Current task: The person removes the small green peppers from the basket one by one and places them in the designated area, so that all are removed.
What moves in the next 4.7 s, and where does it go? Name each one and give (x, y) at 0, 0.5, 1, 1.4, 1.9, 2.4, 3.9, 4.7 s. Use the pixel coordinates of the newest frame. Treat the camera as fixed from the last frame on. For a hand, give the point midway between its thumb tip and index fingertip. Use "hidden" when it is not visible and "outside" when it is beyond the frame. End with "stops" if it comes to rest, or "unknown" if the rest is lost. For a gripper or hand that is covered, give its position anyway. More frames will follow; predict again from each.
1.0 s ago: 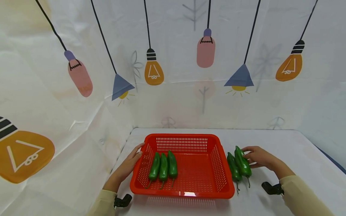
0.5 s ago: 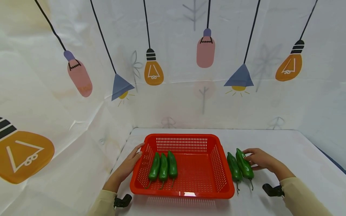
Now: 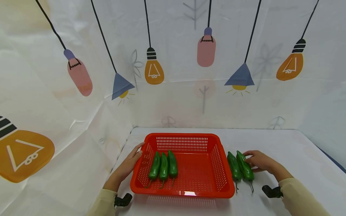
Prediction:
right hand: (247, 161) (246, 162) (247, 161) (248, 156) (243, 152) (237, 148) (224, 134) (215, 131)

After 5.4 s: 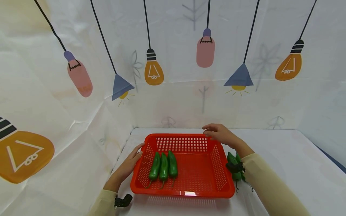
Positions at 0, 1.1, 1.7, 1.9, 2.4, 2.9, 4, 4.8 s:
right hand: (204, 132) (188, 142) (183, 148) (181, 149) (178, 154) (175, 157) stops

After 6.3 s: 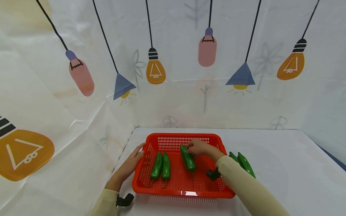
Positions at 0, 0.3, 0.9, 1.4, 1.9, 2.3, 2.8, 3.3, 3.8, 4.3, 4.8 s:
small green pepper: (188, 158) (189, 157) (195, 155) (200, 153) (206, 151) (210, 150) (216, 149) (226, 150) (232, 152) (237, 155) (245, 158)
right hand: (187, 154) (188, 152) (194, 150) (198, 147) (205, 145) (210, 143) (216, 142) (226, 143) (234, 145) (240, 148) (248, 151)

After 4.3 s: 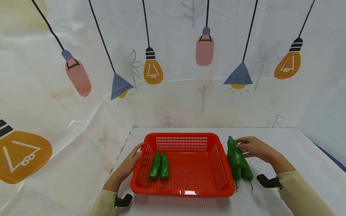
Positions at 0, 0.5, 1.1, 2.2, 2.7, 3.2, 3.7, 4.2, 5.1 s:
small green pepper: (235, 154) (243, 157) (247, 159) (254, 162) stops
right hand: (238, 147) (246, 150) (250, 153) (256, 157) (258, 158) (257, 161) (258, 161) (259, 155) (245, 143)

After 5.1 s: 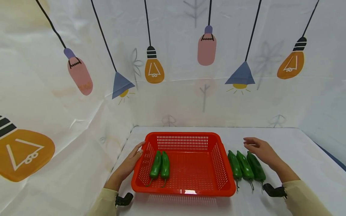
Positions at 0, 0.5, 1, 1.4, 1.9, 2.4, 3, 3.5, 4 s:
right hand: (246, 144) (240, 139) (235, 137) (230, 133) (220, 129) (213, 128) (204, 128) (195, 131) (187, 134)

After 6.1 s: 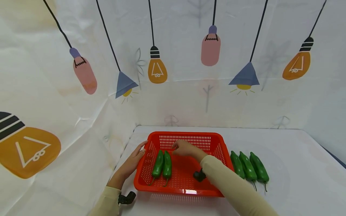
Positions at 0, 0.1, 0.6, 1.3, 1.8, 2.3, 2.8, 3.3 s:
small green pepper: (168, 165) (168, 165) (168, 165) (167, 166) (169, 165) (171, 163) (174, 161) (178, 160)

